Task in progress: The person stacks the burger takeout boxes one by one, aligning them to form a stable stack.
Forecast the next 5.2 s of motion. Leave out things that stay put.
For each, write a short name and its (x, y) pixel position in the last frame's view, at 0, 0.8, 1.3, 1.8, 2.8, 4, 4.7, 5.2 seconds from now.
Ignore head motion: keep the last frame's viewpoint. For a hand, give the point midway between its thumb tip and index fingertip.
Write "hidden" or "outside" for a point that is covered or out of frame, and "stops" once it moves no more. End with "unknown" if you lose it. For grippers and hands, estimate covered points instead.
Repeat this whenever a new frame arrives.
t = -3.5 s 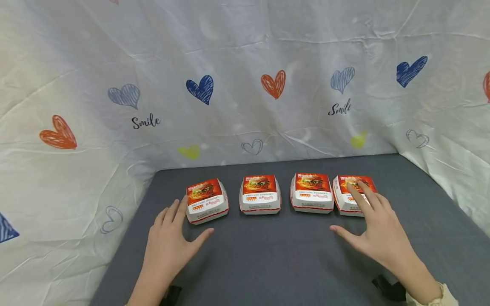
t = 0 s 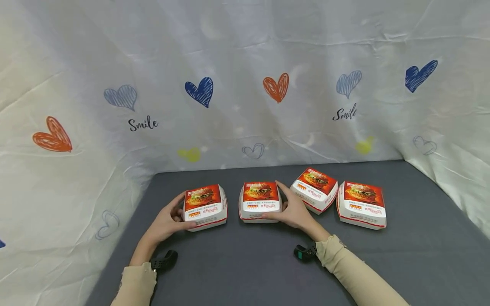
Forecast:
red and white burger box: (205, 207) (204, 199) (203, 196) (208, 196) (215, 205) (229, 225) (246, 245) (256, 261)
left hand: (179, 204) (176, 196) (175, 193) (179, 194) (185, 204) (199, 222) (218, 241) (228, 253)

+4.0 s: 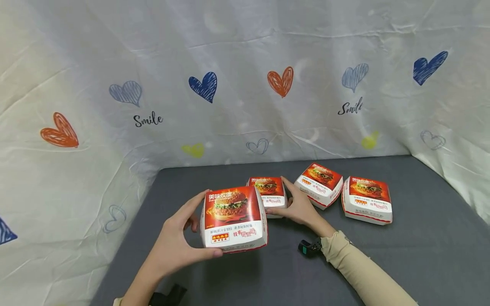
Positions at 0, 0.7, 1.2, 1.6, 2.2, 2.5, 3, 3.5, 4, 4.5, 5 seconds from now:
red and white burger box: (234, 219) (251, 239) (260, 255) (260, 258) stops
red and white burger box: (268, 194) (265, 195) (266, 197) (266, 197) (265, 197) (265, 197) (266, 196) (267, 197) (268, 192) (268, 186) (271, 179)
left hand: (204, 217) (223, 236) (233, 247) (233, 249) stops
right hand: (260, 191) (262, 191) (260, 191) (260, 191) (260, 192) (260, 192) (260, 192) (261, 191) (261, 187) (263, 181) (267, 175)

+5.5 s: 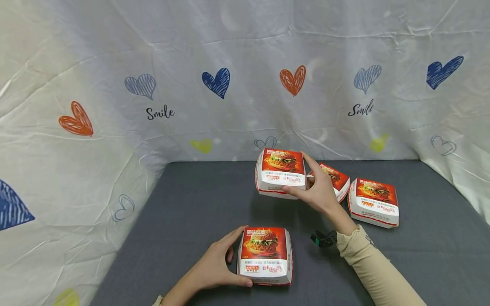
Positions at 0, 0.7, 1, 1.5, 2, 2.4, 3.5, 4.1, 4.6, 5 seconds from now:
red and white burger box: (265, 256) (264, 256) (263, 256) (263, 256) (263, 256) (263, 256) (265, 261) (265, 275) stops
red and white burger box: (281, 173) (281, 172) (281, 174) (281, 181) (278, 189) (274, 198) (272, 220) (267, 237) stops
right hand: (278, 169) (279, 168) (278, 171) (278, 178) (275, 186) (271, 194) (268, 214) (262, 228) stops

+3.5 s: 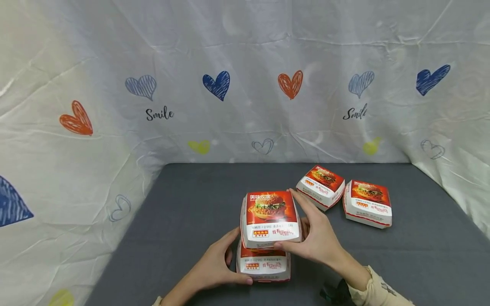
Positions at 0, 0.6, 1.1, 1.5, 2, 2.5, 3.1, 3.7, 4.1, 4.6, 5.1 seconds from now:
red and white burger box: (263, 259) (264, 273) stops
red and white burger box: (271, 219) (266, 236) stops
left hand: (236, 245) (238, 246) (238, 247) (238, 247) (228, 239) (234, 228) (236, 230) stops
right hand: (267, 214) (261, 227) (258, 229) (258, 229) (258, 230) (259, 229) (258, 230) (257, 230) (257, 229) (278, 206) (296, 186)

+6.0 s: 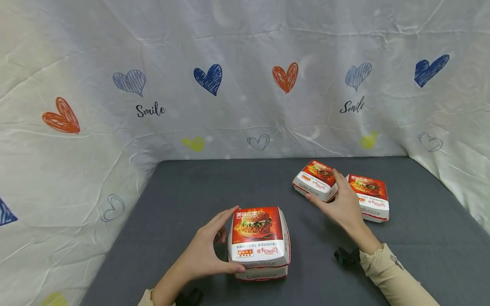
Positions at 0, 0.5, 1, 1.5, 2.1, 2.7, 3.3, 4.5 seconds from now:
red and white burger box: (316, 181) (317, 181) (318, 181) (317, 181) (317, 182) (316, 180) (318, 173) (320, 169)
red and white burger box: (367, 197) (371, 196) (374, 194) (375, 193) (378, 195) stops
right hand: (304, 181) (309, 182) (314, 180) (312, 180) (311, 180) (310, 178) (312, 173) (315, 167)

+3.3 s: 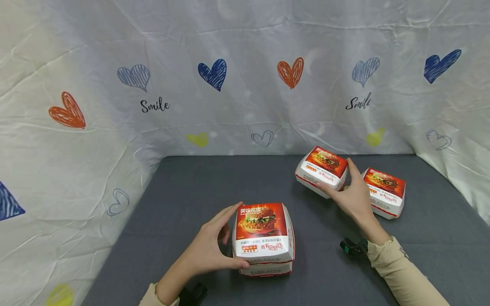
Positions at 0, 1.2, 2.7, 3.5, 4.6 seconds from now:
red and white burger box: (322, 171) (325, 166) (323, 162) (320, 164) (305, 173)
right hand: (317, 170) (320, 165) (321, 163) (319, 167) (305, 176)

